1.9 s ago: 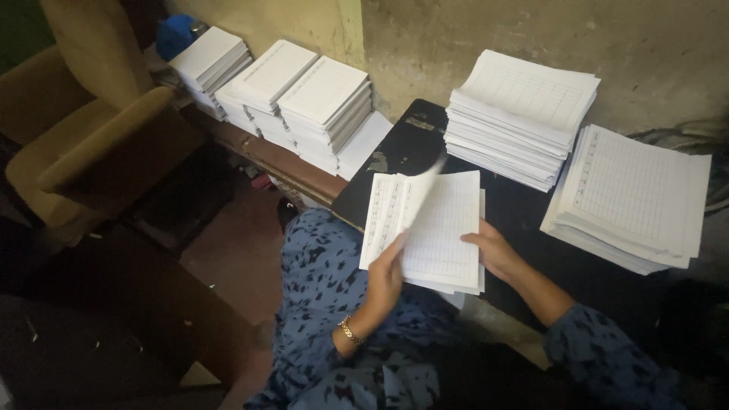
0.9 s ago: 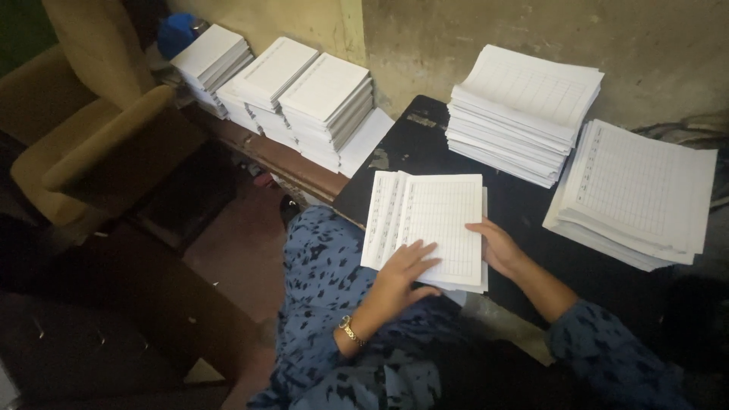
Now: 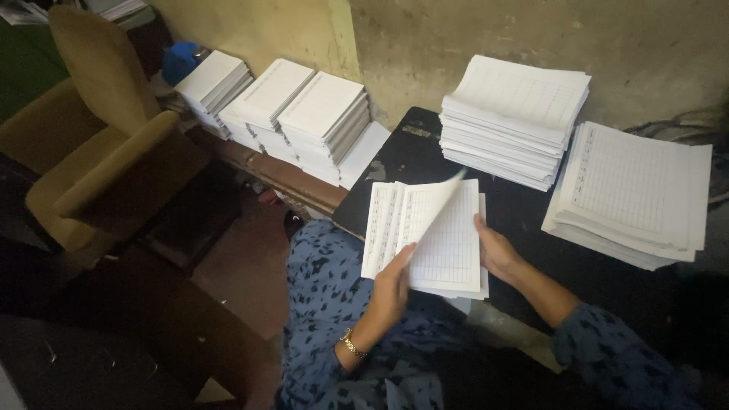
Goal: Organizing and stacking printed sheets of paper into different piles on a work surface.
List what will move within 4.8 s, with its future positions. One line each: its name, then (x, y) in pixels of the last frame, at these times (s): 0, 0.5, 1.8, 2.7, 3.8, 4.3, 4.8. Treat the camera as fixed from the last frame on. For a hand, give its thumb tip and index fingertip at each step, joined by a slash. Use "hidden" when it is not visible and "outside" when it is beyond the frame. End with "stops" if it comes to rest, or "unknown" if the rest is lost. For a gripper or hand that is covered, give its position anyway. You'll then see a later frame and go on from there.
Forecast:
bundle of printed ruled sheets: (427, 236) (441, 226) (429, 238) (430, 236) (436, 233) (420, 240) (421, 236)
left hand: (407, 270)/(412, 244) (407, 271)/(418, 240) (420, 272)/(418, 265) (407, 266)/(404, 264) (403, 265)/(408, 242) (428, 299)/(428, 266) (414, 277)/(418, 267)
right hand: (480, 217)/(471, 226) (508, 216)/(512, 198) (482, 215)/(469, 217) (469, 228)/(469, 221) (484, 227)/(482, 217) (458, 238)/(458, 223) (474, 215)/(458, 215)

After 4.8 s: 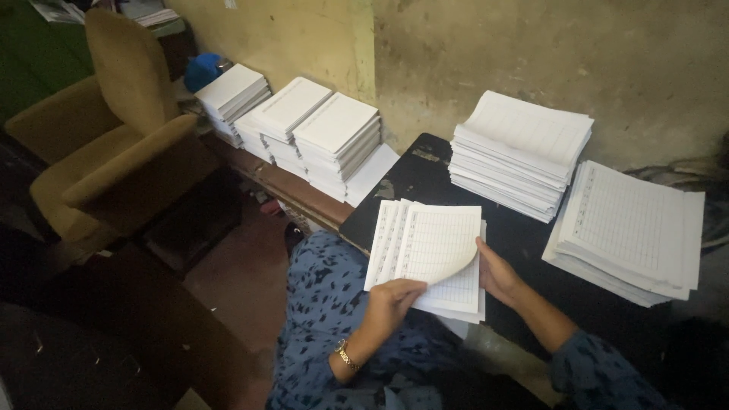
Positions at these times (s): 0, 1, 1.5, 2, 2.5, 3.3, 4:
left hand: (420, 296)/(424, 286) (411, 297)/(422, 266) (434, 307)/(420, 271) (434, 309)/(434, 287) (422, 293)/(423, 291) (429, 295)/(433, 293) (418, 284)/(414, 272)
right hand: (481, 241)/(463, 240) (460, 263)/(463, 246) (541, 238)/(539, 223) (467, 255)/(468, 248) (486, 237)/(470, 241) (495, 234)/(470, 237) (480, 248)/(469, 249)

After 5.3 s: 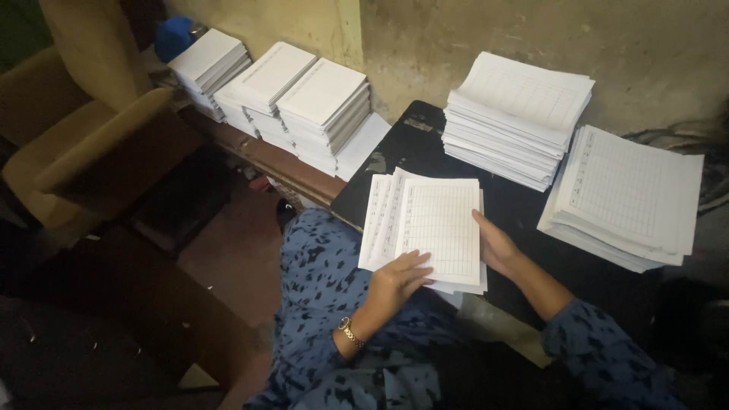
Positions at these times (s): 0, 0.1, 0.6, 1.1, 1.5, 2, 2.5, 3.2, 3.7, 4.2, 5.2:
left hand: (429, 281)/(432, 271) (431, 282)/(430, 272) (388, 249)/(388, 241) (431, 282)/(418, 247) (429, 270)/(434, 241) (429, 268)/(434, 259) (422, 259)/(419, 258) (407, 249)/(405, 245) (418, 257)/(408, 243) (374, 241)/(375, 238) (399, 259)/(409, 232)
right hand: (475, 209)/(462, 214) (478, 208)/(461, 212) (460, 233)/(459, 222) (521, 211)/(511, 200) (464, 227)/(465, 217) (477, 201)/(469, 209) (490, 194)/(465, 199) (467, 218)/(466, 209) (478, 210)/(475, 208) (464, 221)/(472, 209) (469, 217)/(469, 213)

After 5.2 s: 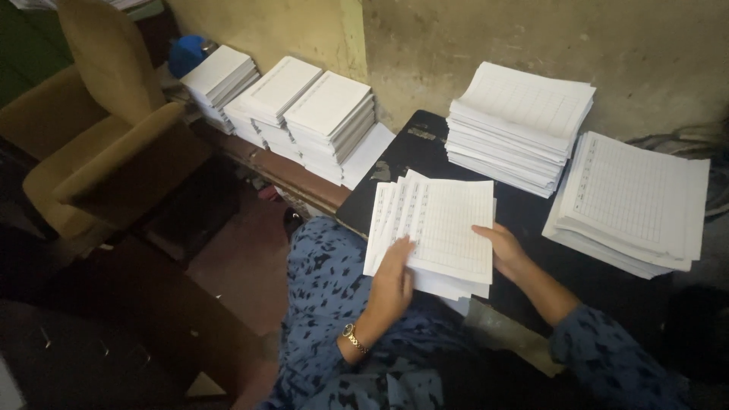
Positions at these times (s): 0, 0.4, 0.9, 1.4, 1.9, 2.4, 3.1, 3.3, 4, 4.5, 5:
bundle of printed ruled sheets: (434, 232) (433, 233) (434, 232) (433, 233) (441, 230) (436, 235) (428, 245) (429, 249) (455, 209) (478, 202) (479, 198)
left hand: (404, 268)/(413, 241) (436, 290)/(430, 260) (426, 273)/(428, 266) (426, 266)/(416, 264) (385, 257)/(391, 241) (409, 265)/(411, 252) (403, 279)/(392, 263) (391, 248)/(390, 255) (428, 235)/(415, 219) (454, 222)/(412, 158) (454, 210)/(423, 168)
right hand: (473, 226)/(474, 222) (474, 223)/(473, 221) (487, 210)/(472, 214) (501, 203)/(461, 218) (505, 202)/(503, 202) (477, 226)/(483, 213) (469, 238)/(493, 204) (456, 249)/(472, 216) (483, 217)/(500, 204) (515, 215)/(545, 186) (506, 214)/(536, 191)

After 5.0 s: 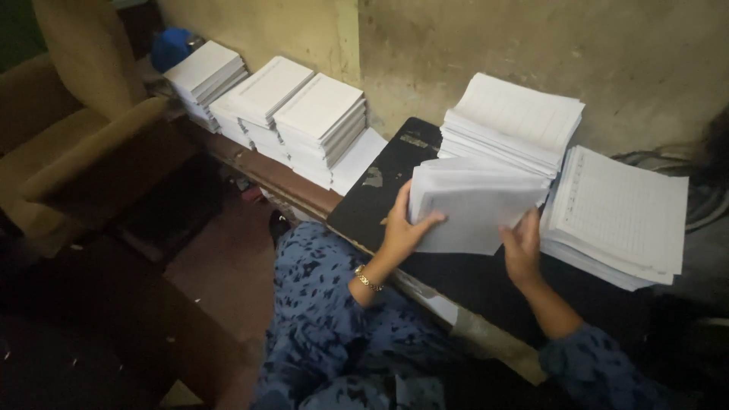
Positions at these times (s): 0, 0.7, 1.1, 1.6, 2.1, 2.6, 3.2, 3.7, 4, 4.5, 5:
left hand: (449, 219)/(419, 176) (452, 235)/(427, 177) (457, 236)/(425, 176) (455, 227)/(426, 178) (455, 220)/(428, 179) (438, 207)/(426, 183) (441, 219)/(417, 180) (404, 219)/(412, 159) (419, 231)/(413, 163) (428, 227)/(419, 201) (422, 212)/(416, 209)
right hand: (498, 224)/(527, 201) (506, 239)/(559, 206) (430, 235)/(451, 177) (478, 216)/(506, 165) (549, 214)/(530, 195) (497, 212)/(504, 205) (489, 216)/(511, 195) (487, 218)/(502, 198) stops

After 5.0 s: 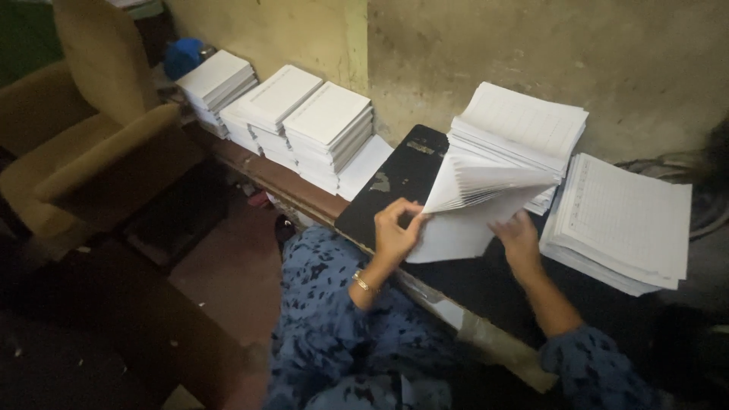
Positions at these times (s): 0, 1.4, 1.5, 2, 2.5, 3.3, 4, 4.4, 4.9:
bundle of printed ruled sheets: (474, 205) (421, 249) (422, 263) (478, 246) (445, 261) (397, 165) (445, 202) (444, 218) (429, 278)
left hand: (429, 215)/(424, 211) (420, 243)/(418, 245) (418, 245)/(412, 249) (365, 219)/(360, 221) (426, 255)/(429, 242) (343, 181)/(342, 195) (394, 211)/(401, 200) (395, 219)/(399, 217) (401, 252)/(398, 256)
right hand: (494, 223)/(507, 204) (430, 259)/(428, 248) (436, 259)/(431, 254) (529, 244)/(517, 236) (460, 258)/(445, 247) (479, 238)/(478, 202) (466, 225)/(472, 221) (498, 222)/(501, 200) (479, 262)/(474, 236)

